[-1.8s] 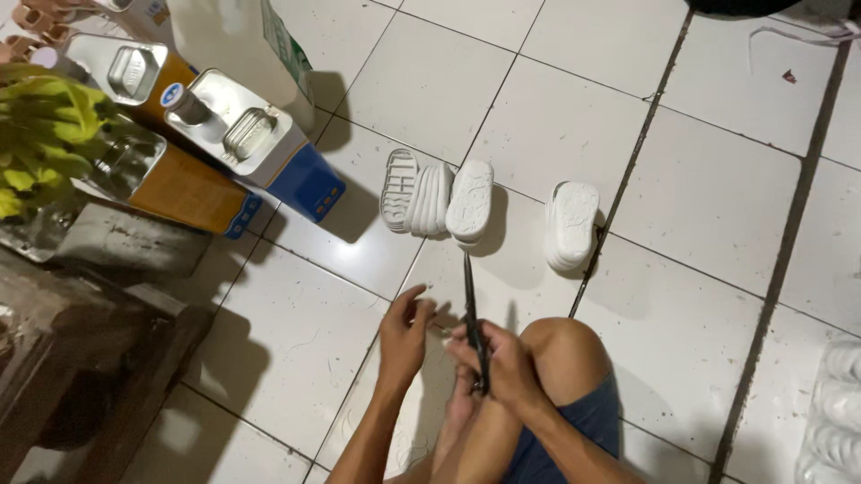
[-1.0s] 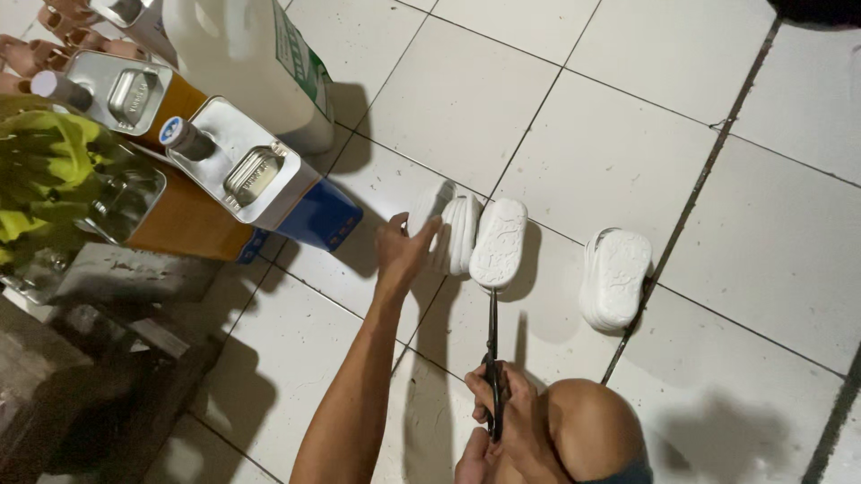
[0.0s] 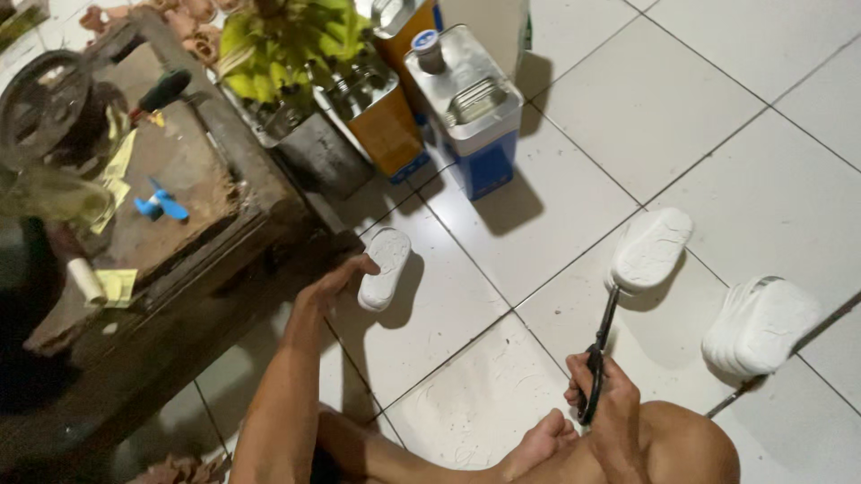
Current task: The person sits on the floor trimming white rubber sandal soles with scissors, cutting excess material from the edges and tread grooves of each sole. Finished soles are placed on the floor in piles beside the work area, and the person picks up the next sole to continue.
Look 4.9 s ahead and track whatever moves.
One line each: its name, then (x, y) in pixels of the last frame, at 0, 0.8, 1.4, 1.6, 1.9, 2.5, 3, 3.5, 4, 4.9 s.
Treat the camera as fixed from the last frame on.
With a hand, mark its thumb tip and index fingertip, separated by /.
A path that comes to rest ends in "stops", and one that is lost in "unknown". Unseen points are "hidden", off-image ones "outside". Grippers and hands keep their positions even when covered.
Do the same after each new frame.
black scissors: (597, 356) (590, 353) (494, 464) outside outside outside outside outside outside outside
stack of white rubber soles: (385, 266) (359, 266) stops
small stack of white rubber soles: hidden (361, 343) hidden hidden hidden (300, 420) stops
white rubber sole: hidden hidden (314, 383) (291, 458) outside outside outside outside outside outside
left hand: (379, 261)/(385, 256) (375, 370)/(349, 318) (277, 398)/(279, 335) (211, 453)/(249, 371) outside/(276, 423) outside/(322, 445) outside outside outside outside/(326, 461)
right hand: (573, 361)/(573, 364) (565, 358)/(569, 360) (485, 482)/(487, 481) outside/(499, 481) outside outside outside outside outside outside

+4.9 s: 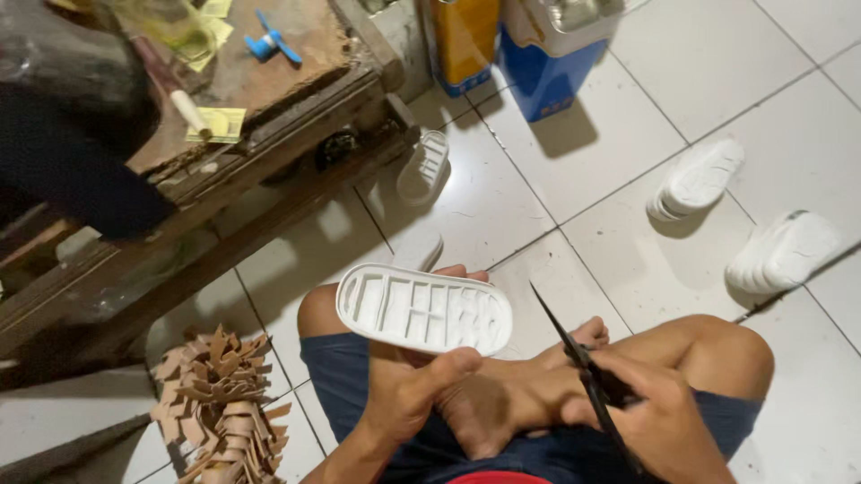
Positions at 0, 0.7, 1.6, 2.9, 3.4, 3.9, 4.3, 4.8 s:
black scissors: (581, 359) (583, 371) (586, 327) (564, 350) (570, 336) (572, 344) stops
white rubber sole: (424, 311) (466, 329) (517, 350) (515, 368) (475, 384) (489, 393) (488, 393) (439, 391)
left hand: (478, 361)/(460, 275) (502, 401)/(496, 310) (500, 381)/(505, 276) (485, 340)/(475, 282) (460, 303)/(501, 323) (458, 310)/(502, 328) (454, 310)/(502, 329) (468, 310)/(524, 348)
right hand: (563, 409)/(580, 358) (578, 411)/(608, 395) (562, 379)/(544, 372) (576, 379)/(592, 358) (570, 351)/(613, 357) (582, 367)/(613, 366) (574, 363)/(617, 363) (554, 377)/(559, 351)

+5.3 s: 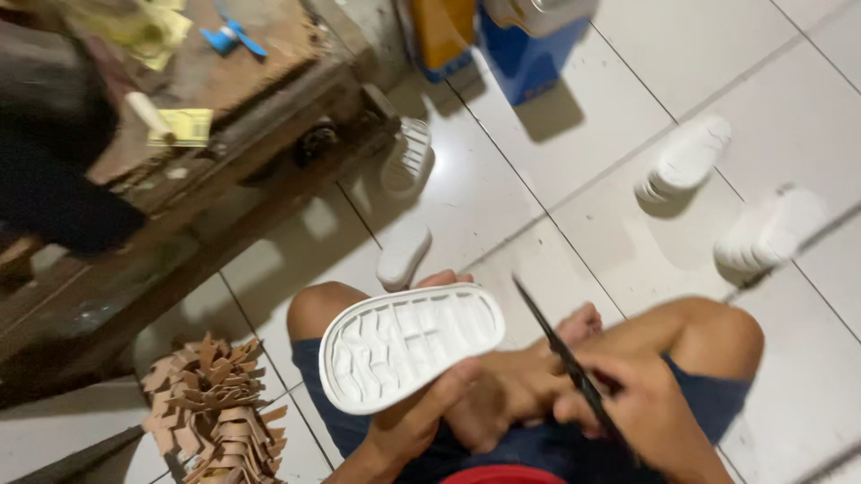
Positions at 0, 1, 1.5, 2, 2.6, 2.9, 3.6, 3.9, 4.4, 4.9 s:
black scissors: (565, 358) (570, 340) (565, 332) (557, 336) (569, 345) (571, 258) (565, 302) (551, 308) (558, 346) (595, 364)
white rubber sole: (412, 346) (478, 351) (507, 328) (491, 350) (505, 331) (529, 242) (548, 190) stops
white rubber sole: hidden hidden hidden hidden hidden hidden (424, 185) (494, 297) (510, 302) (483, 308)
left hand: (479, 368)/(455, 287) (486, 407)/(505, 331) (474, 288)/(486, 282) (465, 300)/(514, 326) (468, 300)/(499, 290) (451, 198)/(436, 177) (455, 200)/(423, 179) (487, 284)/(487, 262) (504, 343)/(464, 271) (421, 300)/(416, 230)
right hand: (552, 393)/(551, 354) (580, 374)/(587, 340) (539, 360)/(527, 373) (546, 377)/(575, 348) (553, 372)/(552, 369) (548, 269)/(545, 281) (542, 305)/(539, 306) (525, 321)/(523, 324) (551, 390)/(567, 351) (578, 417)/(600, 358)

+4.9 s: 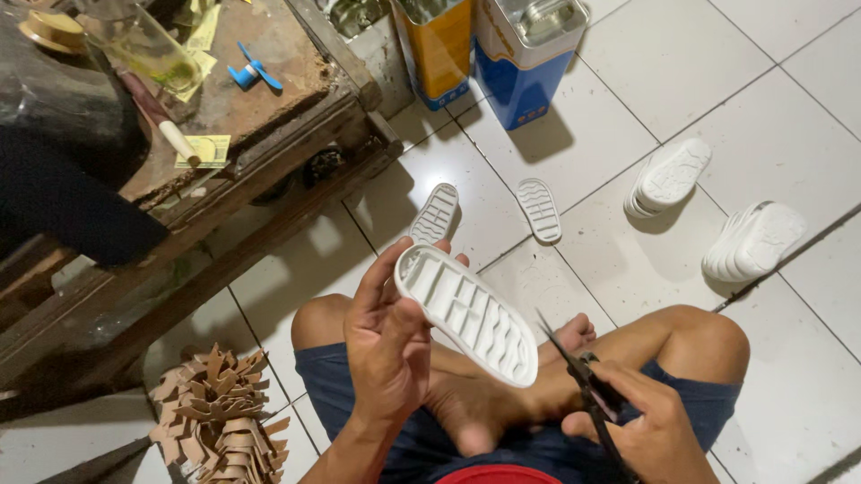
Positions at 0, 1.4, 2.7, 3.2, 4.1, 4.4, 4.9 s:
black scissors: (581, 374) (538, 354) (551, 351) (545, 345) (557, 348) (554, 340) (565, 357)
white rubber sole: (467, 315) (478, 335) (486, 367) (491, 385) (472, 402) (433, 391) (394, 348)
left hand: (409, 307)/(408, 244) (437, 326)/(437, 270) (443, 327)/(457, 289) (441, 335)/(463, 301) (436, 319)/(482, 340) (474, 323)/(502, 348) (470, 367)/(427, 282)
right hand: (566, 425)/(586, 368) (553, 398)/(552, 389) (568, 374)/(583, 361) (561, 367)/(577, 356) (559, 364)/(589, 358) (532, 369)/(534, 349) (550, 403)/(567, 357)

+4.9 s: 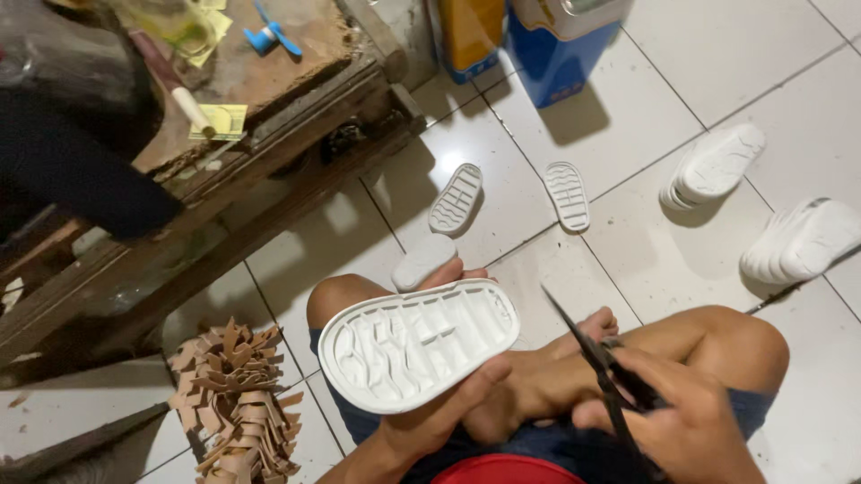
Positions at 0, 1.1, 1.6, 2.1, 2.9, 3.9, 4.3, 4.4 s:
black scissors: (597, 359) (575, 368) (595, 341) (589, 369) (570, 356) (570, 354) (600, 352) (591, 343)
white rubber sole: (418, 344) (483, 339) (491, 368) (496, 342) (513, 374) (495, 370) (470, 394) (485, 393)
left hand: (501, 370)/(456, 274) (512, 422)/(514, 333) (529, 467)/(546, 340) (453, 336)/(460, 253) (472, 360)/(480, 286) (455, 324)/(509, 333) (493, 322)/(538, 335) (524, 346)/(559, 340)
right hand: (579, 406)/(599, 359) (582, 405)/(604, 373) (562, 390)/(553, 360) (578, 411)/(595, 371) (580, 390)/(595, 367) (563, 390)/(591, 361) (576, 388)/(577, 375) (571, 378)/(567, 374)

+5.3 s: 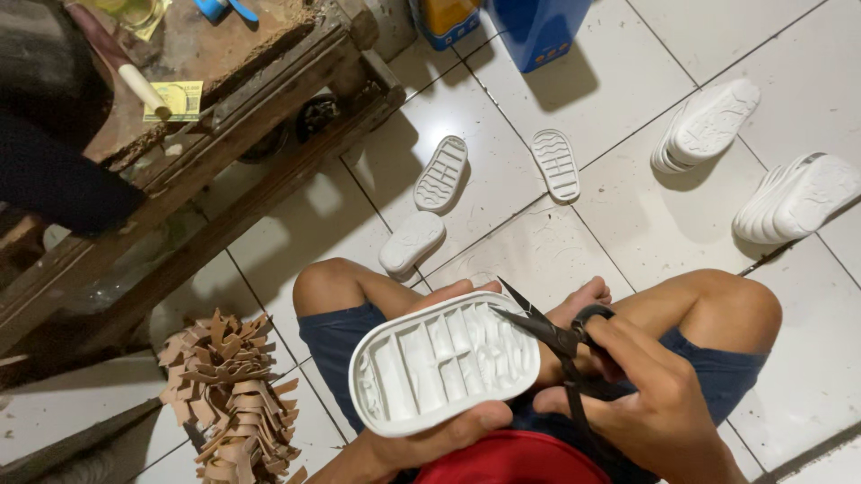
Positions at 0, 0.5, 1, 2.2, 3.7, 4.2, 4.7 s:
black scissors: (562, 342) (584, 355) (549, 340) (569, 305) (548, 329) (550, 322) (559, 327)
white rubber sole: (445, 363) (450, 336) (489, 361) (550, 170) stops
white rubber sole: hidden hidden hidden (420, 221) (491, 324) (483, 370) (468, 384)
left hand: (496, 410)/(461, 287) (480, 393)/(470, 297) (500, 432)/(516, 371) (437, 230)/(415, 186) (451, 317)/(453, 257) (441, 319)/(484, 300) (449, 303)/(493, 345)
right hand: (546, 408)/(584, 332) (575, 402)/(612, 367) (569, 380)/(591, 356) (548, 308)/(546, 319) (557, 362)/(563, 337) (546, 361)/(584, 345) (552, 361)/(593, 347)

